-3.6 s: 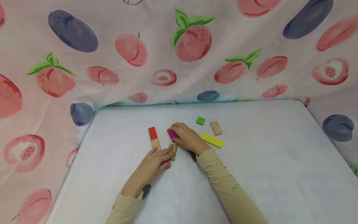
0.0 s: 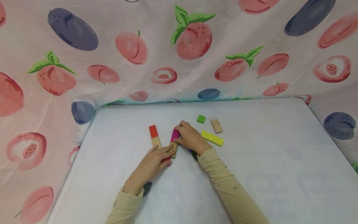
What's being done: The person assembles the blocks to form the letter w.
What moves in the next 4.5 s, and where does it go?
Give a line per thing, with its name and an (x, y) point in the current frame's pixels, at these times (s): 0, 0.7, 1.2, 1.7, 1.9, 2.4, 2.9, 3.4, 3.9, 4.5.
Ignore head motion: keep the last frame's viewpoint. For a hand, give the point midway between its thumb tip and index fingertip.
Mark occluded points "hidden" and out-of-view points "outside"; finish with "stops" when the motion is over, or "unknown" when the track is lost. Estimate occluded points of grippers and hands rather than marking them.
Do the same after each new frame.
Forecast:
right hand: (176, 136) (176, 135) (180, 131) (188, 125) (191, 124) (195, 123) (199, 120) stops

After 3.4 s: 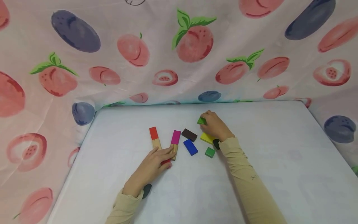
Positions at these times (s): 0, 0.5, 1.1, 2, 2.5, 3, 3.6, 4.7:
light green square block: (201, 121) (200, 122) (199, 122) (192, 123) (186, 124) (182, 125) (182, 127) (181, 127)
right hand: (202, 121) (202, 121) (201, 122) (193, 123) (188, 124) (184, 124) (183, 126) (182, 127)

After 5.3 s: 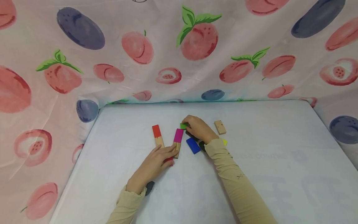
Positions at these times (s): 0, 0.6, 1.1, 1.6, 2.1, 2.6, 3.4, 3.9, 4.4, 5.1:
right hand: (185, 126) (186, 126) (188, 126) (189, 128) stops

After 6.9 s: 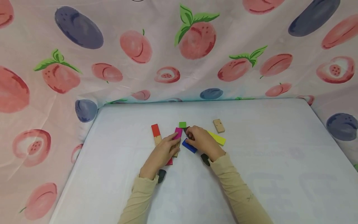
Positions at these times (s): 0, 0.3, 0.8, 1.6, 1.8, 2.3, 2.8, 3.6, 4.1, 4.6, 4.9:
blue rectangular block: (190, 146) (189, 146) (189, 147) (190, 149) (192, 150) (195, 150) (196, 150) (196, 150) (198, 148) stops
right hand: (187, 139) (187, 141) (187, 144) (188, 146) (189, 146) (193, 146) (194, 145) (195, 146) (196, 144) stops

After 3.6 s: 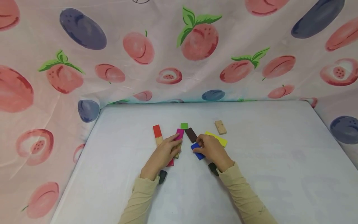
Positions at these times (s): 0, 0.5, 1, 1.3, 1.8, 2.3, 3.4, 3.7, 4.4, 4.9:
right hand: (197, 147) (198, 145) (198, 144) (199, 144) (198, 144) (198, 144) (203, 144) (206, 146) (212, 150) (213, 151)

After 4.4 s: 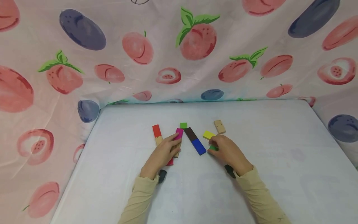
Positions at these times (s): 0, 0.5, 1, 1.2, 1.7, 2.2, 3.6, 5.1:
darker green square block: (213, 149) (212, 150) (213, 151) (213, 153) (213, 153) (212, 154) (209, 156) (209, 156)
right hand: (211, 149) (212, 150) (212, 151) (212, 152) (211, 153) (213, 153) (210, 154) (212, 138)

